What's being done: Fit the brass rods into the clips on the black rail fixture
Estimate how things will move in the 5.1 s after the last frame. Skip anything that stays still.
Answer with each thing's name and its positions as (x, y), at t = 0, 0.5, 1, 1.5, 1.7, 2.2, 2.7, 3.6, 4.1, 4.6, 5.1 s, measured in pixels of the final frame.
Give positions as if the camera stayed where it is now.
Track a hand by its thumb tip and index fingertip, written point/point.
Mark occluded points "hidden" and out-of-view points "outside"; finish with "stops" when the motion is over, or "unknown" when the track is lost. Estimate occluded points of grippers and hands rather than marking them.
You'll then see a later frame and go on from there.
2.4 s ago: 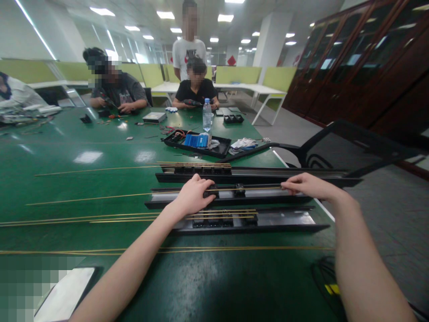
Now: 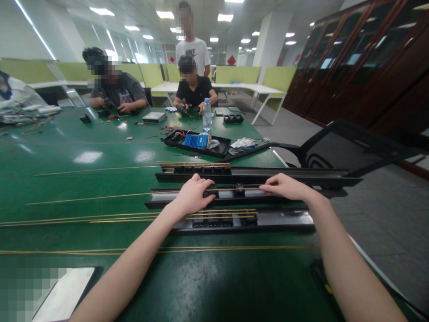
right hand: (260, 189)/(269, 196) (268, 188)/(277, 196) (274, 188)/(281, 196) (276, 174)/(279, 184) (264, 172)/(263, 183) (241, 189)/(247, 194) (243, 188)/(248, 196) (254, 188)/(261, 196) (261, 189)/(270, 196) (266, 188)/(274, 197) (274, 188)/(281, 197)

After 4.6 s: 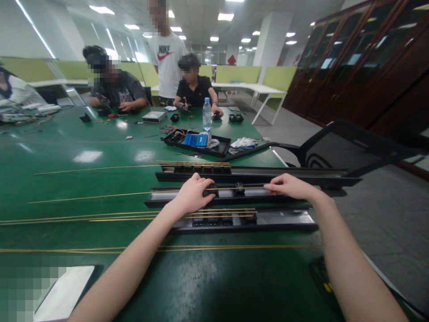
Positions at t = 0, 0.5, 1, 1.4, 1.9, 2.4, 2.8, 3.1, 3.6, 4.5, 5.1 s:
right hand: (265, 187)/(274, 196) (273, 187)/(281, 196) (282, 186)/(290, 194) (285, 176)/(281, 180) (245, 186)/(246, 190) (238, 190)/(245, 196) (237, 191)/(242, 196) (237, 190)/(242, 195) (239, 188)/(245, 195) (241, 188)/(245, 194) (247, 188)/(251, 195)

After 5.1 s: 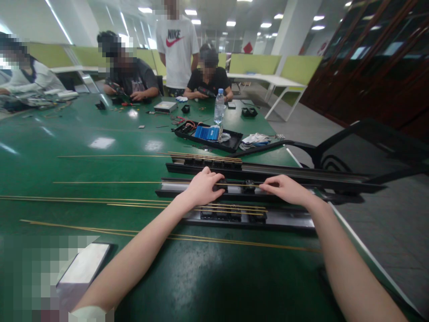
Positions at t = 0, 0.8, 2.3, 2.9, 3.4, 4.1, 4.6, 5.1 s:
right hand: (260, 186)/(263, 194) (274, 189)/(276, 194) (293, 187)/(298, 196) (300, 187)/(303, 193) (300, 181)/(294, 181) (252, 186)/(256, 191) stops

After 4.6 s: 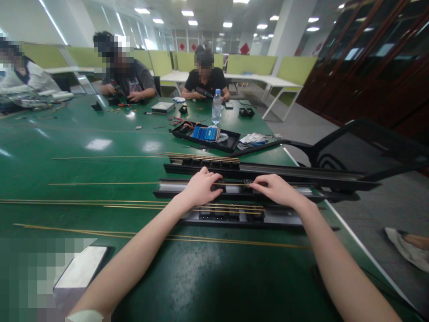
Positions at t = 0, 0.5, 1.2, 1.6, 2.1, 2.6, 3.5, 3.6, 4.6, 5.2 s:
right hand: (250, 185)/(254, 191) (251, 185)/(254, 191) (256, 186)/(259, 192) (263, 186)/(267, 193) (278, 187)/(281, 193) (289, 186)/(292, 193) (301, 187)/(302, 192) (304, 187)/(305, 192) (247, 185)/(253, 194) (249, 184)/(254, 193)

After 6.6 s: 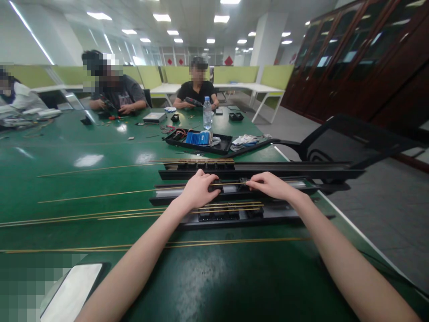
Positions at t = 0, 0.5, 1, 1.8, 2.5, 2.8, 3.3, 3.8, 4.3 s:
right hand: (247, 182)/(252, 191) (246, 183)/(251, 191) (247, 182)/(252, 190) (249, 184)/(253, 192) (251, 183)/(254, 191) (253, 182)/(255, 189) (259, 182)/(263, 188) (265, 182)/(268, 188) (273, 182)/(276, 188)

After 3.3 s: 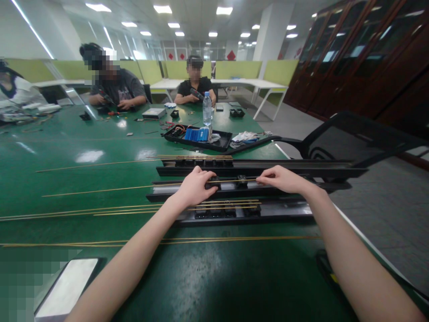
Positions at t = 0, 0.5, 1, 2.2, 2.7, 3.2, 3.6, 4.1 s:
right hand: (257, 180)/(260, 186) (263, 180)/(266, 186) (270, 180)/(274, 186) (285, 178)/(287, 184) (293, 178)/(298, 184) (287, 165)/(288, 168) (243, 179)/(247, 181) (244, 180)/(249, 183)

